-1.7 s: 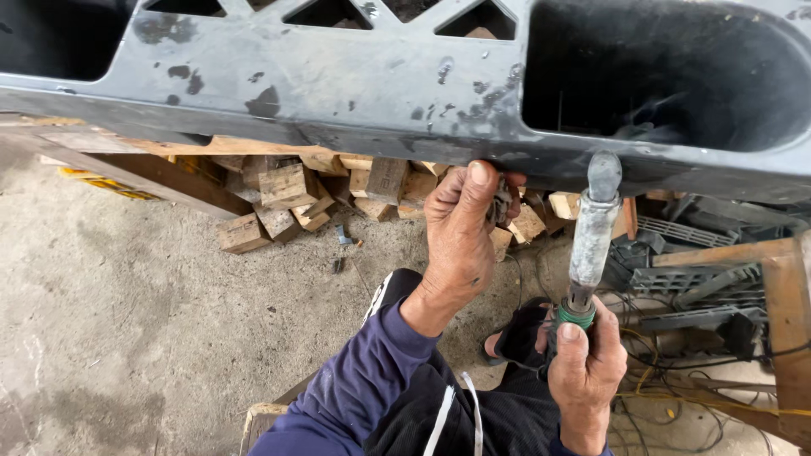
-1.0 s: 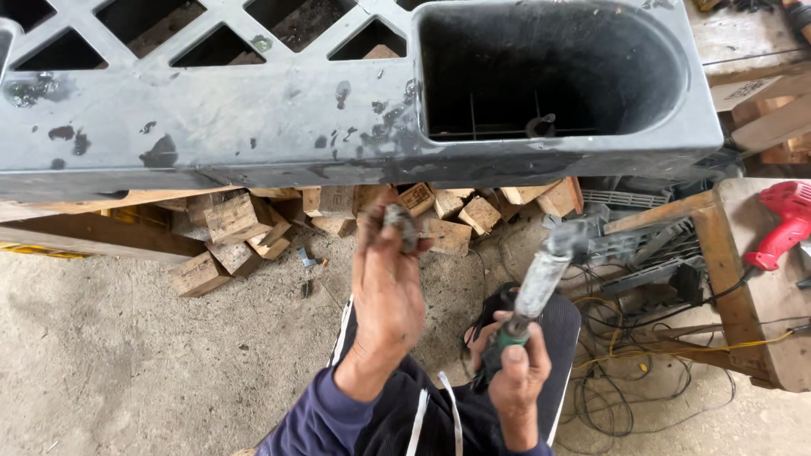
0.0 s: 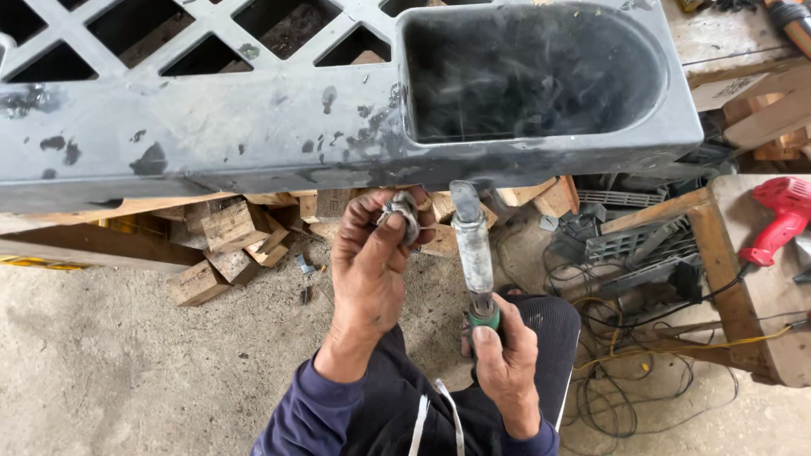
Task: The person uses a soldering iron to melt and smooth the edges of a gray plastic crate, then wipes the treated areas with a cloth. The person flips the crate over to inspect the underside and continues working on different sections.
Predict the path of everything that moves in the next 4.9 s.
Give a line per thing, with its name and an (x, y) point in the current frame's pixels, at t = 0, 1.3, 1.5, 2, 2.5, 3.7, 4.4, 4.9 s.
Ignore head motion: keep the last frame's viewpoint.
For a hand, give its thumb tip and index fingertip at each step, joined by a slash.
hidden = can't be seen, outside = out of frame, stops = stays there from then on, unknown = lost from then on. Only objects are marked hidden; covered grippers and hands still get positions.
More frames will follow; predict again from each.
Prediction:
soldering iron with green handle: (478, 272) (471, 278) (481, 268) (515, 289) (501, 274) (472, 281) (462, 277) (516, 319)
crumpled gray cloth: (400, 215) (386, 245) (385, 239) (392, 246) (406, 242) (405, 238) (416, 240) (541, 220)
left hand: (391, 221)/(391, 208) (396, 242)/(388, 225) (394, 247)/(386, 224) (401, 249)/(396, 228) (413, 249)/(409, 229) (420, 258)/(397, 214) (428, 266)/(401, 234) (530, 216)/(545, 194)
right hand: (482, 324)/(480, 296) (471, 323)/(468, 294) (473, 318)/(471, 289) (497, 334)/(484, 305) (493, 324)/(482, 298) (474, 328)/(465, 304) (464, 328)/(458, 304) (499, 361)/(484, 334)

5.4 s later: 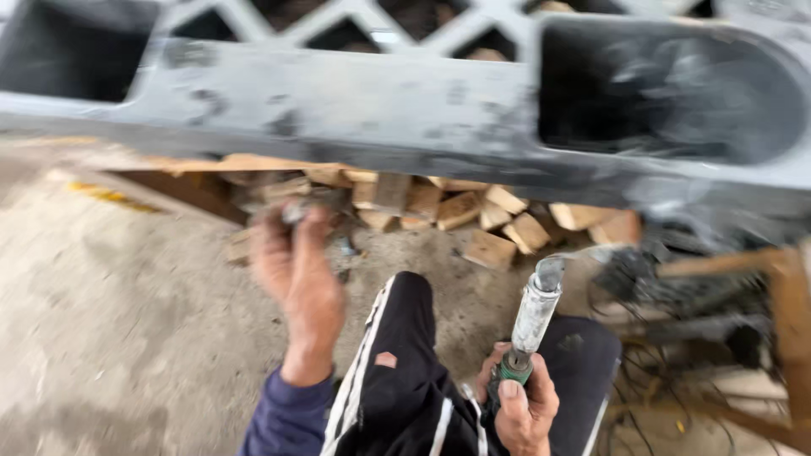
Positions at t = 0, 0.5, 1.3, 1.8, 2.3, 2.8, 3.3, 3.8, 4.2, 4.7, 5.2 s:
soldering iron with green handle: (528, 329) (453, 252) (487, 256) (476, 257) (459, 248) (457, 248) (502, 274) (586, 307) (595, 301) (561, 297) (462, 264)
crumpled gray cloth: (297, 213) (319, 199) (333, 192) (324, 131) (313, 43) (302, 49) (313, 55) (317, 73) (318, 74) (313, 69) (303, 62)
left hand: (323, 200)/(312, 187) (264, 154)/(298, 178) (350, 169)/(369, 177) (299, 57)/(268, 30) (342, 60)/(320, 26) (342, 55)/(313, 25) (338, 58)/(317, 32) (341, 79)/(318, 46) (344, 80)/(319, 46) (343, 72)/(317, 41) (331, 67)/(312, 46)
right hand: (507, 374)/(501, 343) (449, 316)/(455, 290) (461, 313)/(472, 289) (453, 314)/(462, 292) (444, 309)/(455, 286) (442, 310)/(451, 281) (498, 370)/(507, 329) (664, 441)/(660, 377) (704, 445)/(691, 380) (601, 408)/(610, 347) (455, 325)/(474, 289)

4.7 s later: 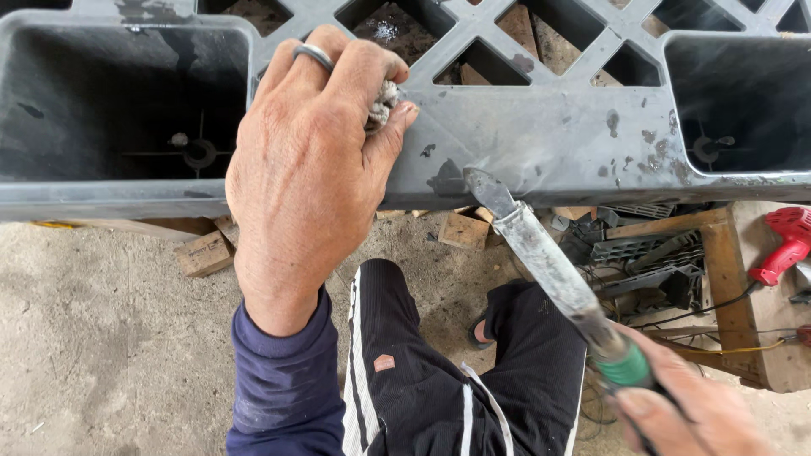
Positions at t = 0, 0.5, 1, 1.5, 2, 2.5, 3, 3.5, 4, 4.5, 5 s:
soldering iron with green handle: (570, 291) (483, 273) (486, 286) (500, 279) (481, 270) (471, 272) (488, 273) (484, 276) (485, 278) (502, 278) (487, 277)
crumpled gray cloth: (383, 105) (366, 95) (368, 89) (265, 279) (458, 315) (442, 326) (452, 335) (460, 334) (459, 323) stops
left hand: (414, 106)/(393, 75) (397, 100)/(379, 79) (401, 91)/(396, 50) (307, 213)/(292, 219) (461, 316)/(473, 297) (468, 328)/(472, 316) (480, 341)/(485, 330) (484, 336)/(490, 324) (478, 326)/(487, 315) (487, 332)/(490, 319) (485, 328)/(489, 316)
right hand: (624, 392)/(619, 333) (485, 334)/(497, 296) (491, 357)/(493, 317) (497, 341)/(508, 305) (475, 332)/(493, 294) (469, 337)/(481, 295) (480, 354)/(494, 307) (485, 348)/(499, 303) (480, 339)/(504, 298) (489, 341)/(503, 303) (485, 336)/(502, 298)

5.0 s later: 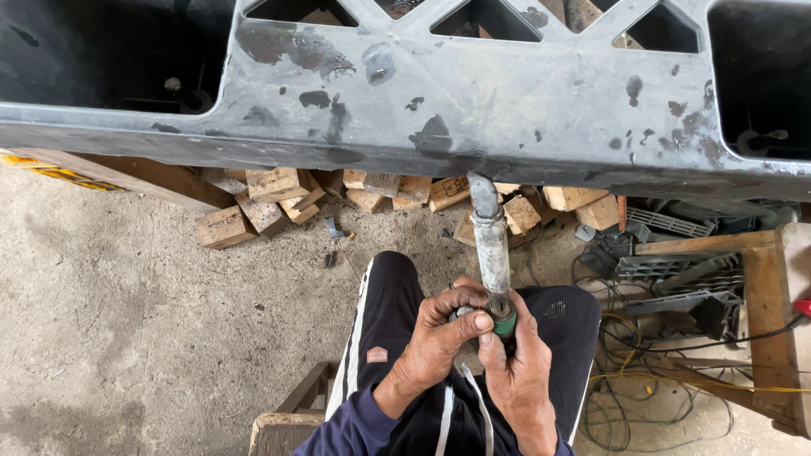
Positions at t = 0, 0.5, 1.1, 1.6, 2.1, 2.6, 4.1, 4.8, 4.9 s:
soldering iron with green handle: (494, 269) (505, 277) (494, 269) (479, 263) (473, 263) (471, 261) (541, 341) stops
crumpled gray cloth: (461, 314) (461, 323) (457, 314) (442, 308) (436, 304) (436, 307) (463, 203) (464, 190) (471, 187)
left hand: (486, 320)/(492, 309) (487, 328)/(492, 317) (482, 323)/(486, 311) (469, 312)/(473, 304) (463, 309)/(466, 299) (463, 314)/(463, 307) (451, 213)/(433, 188) (463, 201)/(447, 186) (454, 196)/(447, 180)
right hand: (486, 330)/(508, 292) (487, 336)/(505, 302) (480, 332)/(498, 296) (469, 323)/(481, 285) (464, 318)/(474, 281) (467, 318)/(470, 284) (540, 410)/(493, 389) stops

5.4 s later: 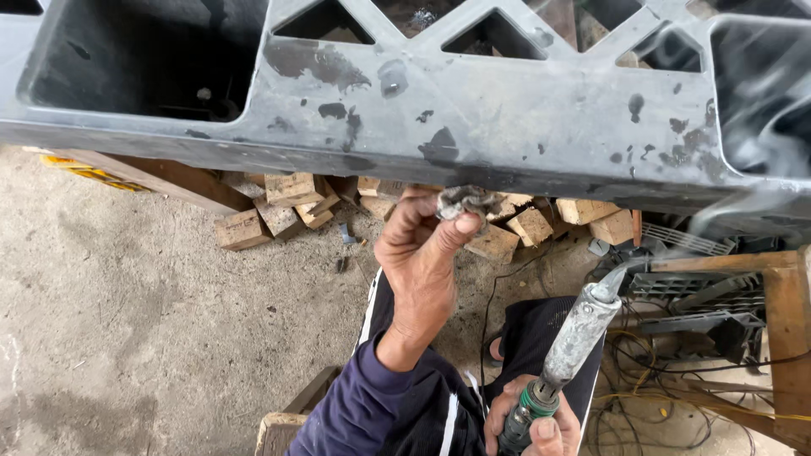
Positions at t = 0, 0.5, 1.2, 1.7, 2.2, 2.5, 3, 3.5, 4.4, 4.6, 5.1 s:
soldering iron with green handle: (570, 348) (538, 299) (508, 288) (516, 289) (487, 285) (484, 288) (499, 288) (481, 287) (500, 289) (495, 288) (484, 288)
crumpled gray cloth: (466, 204) (461, 198) (456, 206) (453, 203) (447, 205) (444, 207) (437, 207) stops
left hand: (470, 225)/(452, 214) (461, 207)/(461, 193) (403, 190)/(437, 179) (399, 187)/(438, 180) (392, 188)/(419, 184) (393, 189)/(418, 184) (398, 193)/(414, 193) (393, 194)/(412, 195) (394, 197)/(413, 194) (393, 196)/(413, 201) (395, 199)/(407, 199)
right hand: (545, 416)/(514, 385) (516, 362)/(528, 328) (488, 352)/(506, 322) (484, 350)/(503, 322) (470, 351)/(480, 321) (470, 352)/(484, 322) (476, 347)/(488, 318) (468, 349)/(472, 318) (472, 342)/(487, 317) (472, 344)/(482, 316) (460, 344)/(479, 317)

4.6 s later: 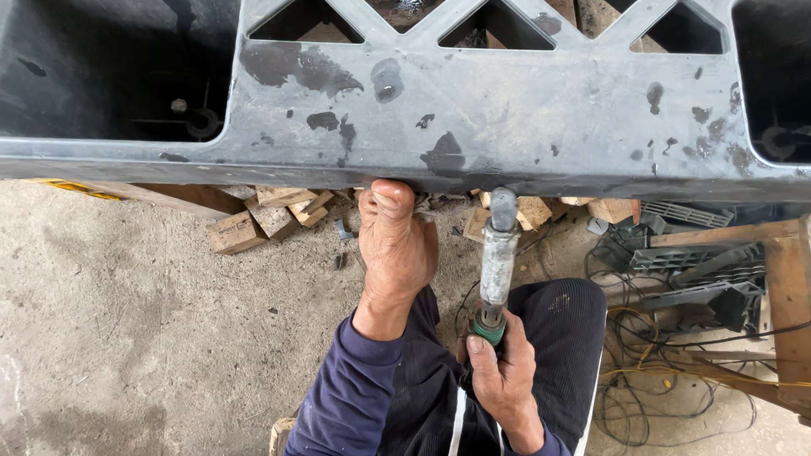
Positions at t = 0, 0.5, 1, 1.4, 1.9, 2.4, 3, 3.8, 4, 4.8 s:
soldering iron with green handle: (495, 279) (484, 279) (513, 303) (536, 303) (533, 301) (522, 269) (536, 273) (547, 287) (552, 281) (535, 286)
crumpled gray cloth: (427, 203) (426, 203) (416, 217) (499, 182) (442, 217) (438, 206) (440, 252) (428, 238) (432, 239) (442, 252)
left hand: (384, 194)/(405, 196) (386, 196)/(399, 193) (415, 238)/(410, 224) (483, 204)/(474, 171) (449, 214)/(441, 205) (431, 217)/(430, 195) (440, 268)/(430, 232) (433, 254)/(420, 220) (438, 258)/(428, 222) (448, 272)/(437, 235)
right hand: (475, 337)/(484, 307) (463, 338)/(481, 309) (484, 360)/(488, 331) (501, 360)/(502, 334) (505, 360)/(508, 330) (509, 330)/(517, 296) (537, 337)/(554, 299) (567, 347)/(588, 302) (573, 348)/(594, 305) (543, 345)/(568, 306)

